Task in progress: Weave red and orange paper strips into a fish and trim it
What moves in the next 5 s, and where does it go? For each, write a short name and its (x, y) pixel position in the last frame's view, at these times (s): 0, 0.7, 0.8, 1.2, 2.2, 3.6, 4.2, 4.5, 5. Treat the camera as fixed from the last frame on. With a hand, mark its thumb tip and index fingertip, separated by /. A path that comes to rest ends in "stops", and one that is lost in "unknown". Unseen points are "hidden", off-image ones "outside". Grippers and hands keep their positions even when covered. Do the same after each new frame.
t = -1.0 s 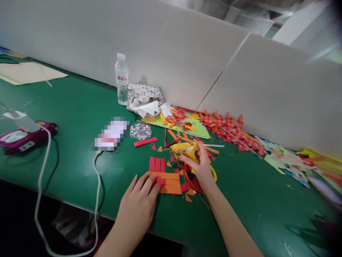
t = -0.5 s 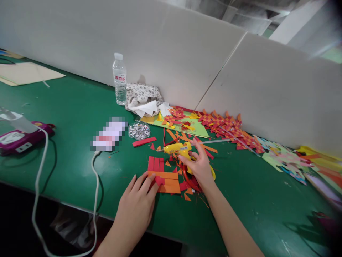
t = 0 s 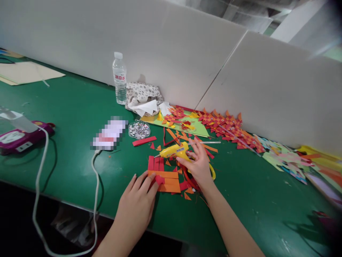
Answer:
yellow hot glue gun: (177, 150) (178, 151) (178, 151) (181, 150) (184, 155) (193, 152) (197, 146) (187, 149) (187, 152)
left hand: (152, 192)/(161, 181) (152, 192)/(160, 180) (152, 192)/(160, 180) (152, 191)/(160, 180) (151, 191)/(160, 181) (152, 192)/(160, 179) (152, 192)/(161, 180) (158, 192)/(161, 174) (165, 185)/(165, 171)
right hand: (178, 157)/(194, 138) (181, 158)/(193, 139) (181, 159)/(193, 139) (183, 157)/(195, 143) (196, 146)/(205, 137) (210, 141)/(191, 140) (211, 143)/(205, 137) (202, 145)/(194, 140) (203, 146)/(198, 146)

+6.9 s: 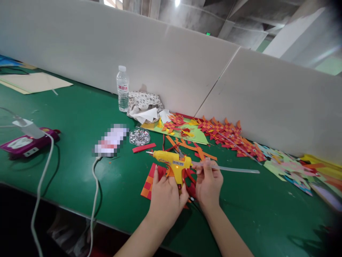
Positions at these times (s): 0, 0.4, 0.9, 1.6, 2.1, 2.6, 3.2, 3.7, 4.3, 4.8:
yellow hot glue gun: (175, 161) (181, 159) (201, 149) (196, 150) (183, 159) (177, 165) stops
red and orange paper weave: (152, 185) (152, 185) (159, 189) stops
left hand: (181, 184)/(177, 186) (182, 183)/(179, 187) (164, 180)/(160, 168) (155, 183)/(154, 179) (149, 189)/(154, 187) (150, 191)/(155, 189) (149, 192)/(154, 190) (150, 192)/(155, 190) (150, 192)/(154, 190) (150, 192)/(155, 186)
right hand: (206, 159)/(202, 168) (191, 164)/(192, 163) (205, 156)/(204, 149) (202, 154)/(201, 150) (190, 161)/(189, 155) (182, 167)/(182, 159) stops

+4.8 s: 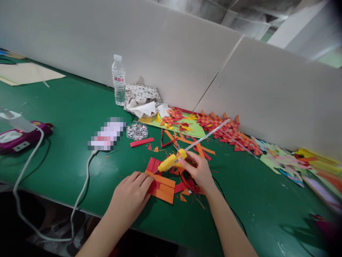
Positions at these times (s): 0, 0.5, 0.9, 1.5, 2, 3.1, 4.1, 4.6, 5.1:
yellow hot glue gun: (174, 160) (191, 148) (191, 147) (192, 147) (198, 147) (193, 148) (171, 162) stops
red and orange paper weave: (156, 183) (156, 183) (156, 182) (156, 183) (147, 186) stops
left hand: (148, 186)/(153, 180) (151, 182)/(156, 169) (149, 181)/(158, 170) (154, 178)/(159, 175) (164, 144)/(160, 147) (158, 179)/(153, 172) (146, 175)/(151, 166) stops
right hand: (180, 158)/(179, 153) (195, 147)/(194, 147) (196, 147)/(195, 147) (197, 147)/(196, 148) (203, 147)/(199, 148) (185, 156)/(193, 145) (178, 169)/(176, 146) (180, 169)/(178, 145) (179, 168)/(180, 145)

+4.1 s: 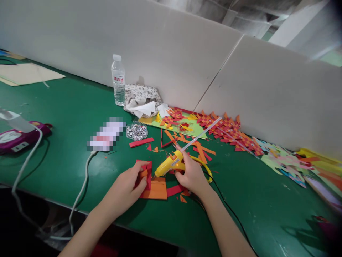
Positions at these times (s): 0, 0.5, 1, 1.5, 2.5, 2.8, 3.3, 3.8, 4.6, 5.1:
yellow hot glue gun: (171, 163) (170, 163) (172, 163) (172, 162) (170, 162) (176, 160) (177, 153) stops
right hand: (178, 170)/(176, 146) (180, 169)/(178, 145) (178, 169)/(179, 145) (178, 169)/(178, 145) (175, 169)/(176, 148) (180, 168)/(181, 148) (180, 158)/(187, 148) (156, 184)/(160, 181) (158, 181)/(162, 182) (165, 177)/(168, 179)

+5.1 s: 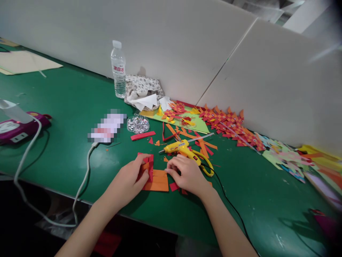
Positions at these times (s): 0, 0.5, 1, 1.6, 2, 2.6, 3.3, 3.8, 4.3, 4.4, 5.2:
left hand: (147, 169)/(152, 159) (148, 169)/(152, 160) (148, 168)/(152, 160) (148, 167)/(153, 161) (148, 173)/(153, 161) (148, 178)/(153, 171) (148, 178)/(152, 173) (149, 179)/(153, 172) (150, 177)/(157, 166) (153, 173)/(156, 159) (134, 161)/(136, 146)
right hand: (167, 170)/(170, 172) (165, 174)/(169, 176) (176, 157)/(173, 157) (164, 163)/(170, 168) (157, 167)/(172, 172) (159, 169)/(172, 173) (152, 190)/(160, 184) (152, 189)/(159, 184) (151, 189)/(161, 185) (151, 189)/(161, 185) (151, 190)/(159, 183)

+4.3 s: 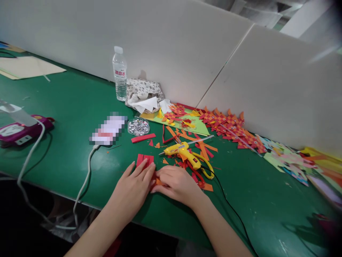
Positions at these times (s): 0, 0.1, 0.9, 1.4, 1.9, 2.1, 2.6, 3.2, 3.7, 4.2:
yellow hot glue gun: (179, 149) (179, 149) (179, 149) (179, 149) (178, 149) (179, 149) (178, 153) (167, 158) stops
left hand: (150, 179)/(156, 168) (153, 175)/(156, 161) (134, 163)/(136, 148) (149, 179)/(152, 169) (149, 177)/(148, 173) (144, 176)/(145, 168) (143, 176)/(145, 166) (143, 175)/(146, 166) (146, 177)/(145, 166) (146, 179)/(146, 166)
right hand: (151, 191)/(161, 188) (151, 191)/(161, 188) (151, 192)/(159, 185) (167, 168)/(170, 174) (179, 154)/(188, 147) (179, 156)/(187, 145) (179, 162)/(186, 144) (174, 164)/(176, 151) (175, 163)/(173, 156) (178, 161)/(174, 158)

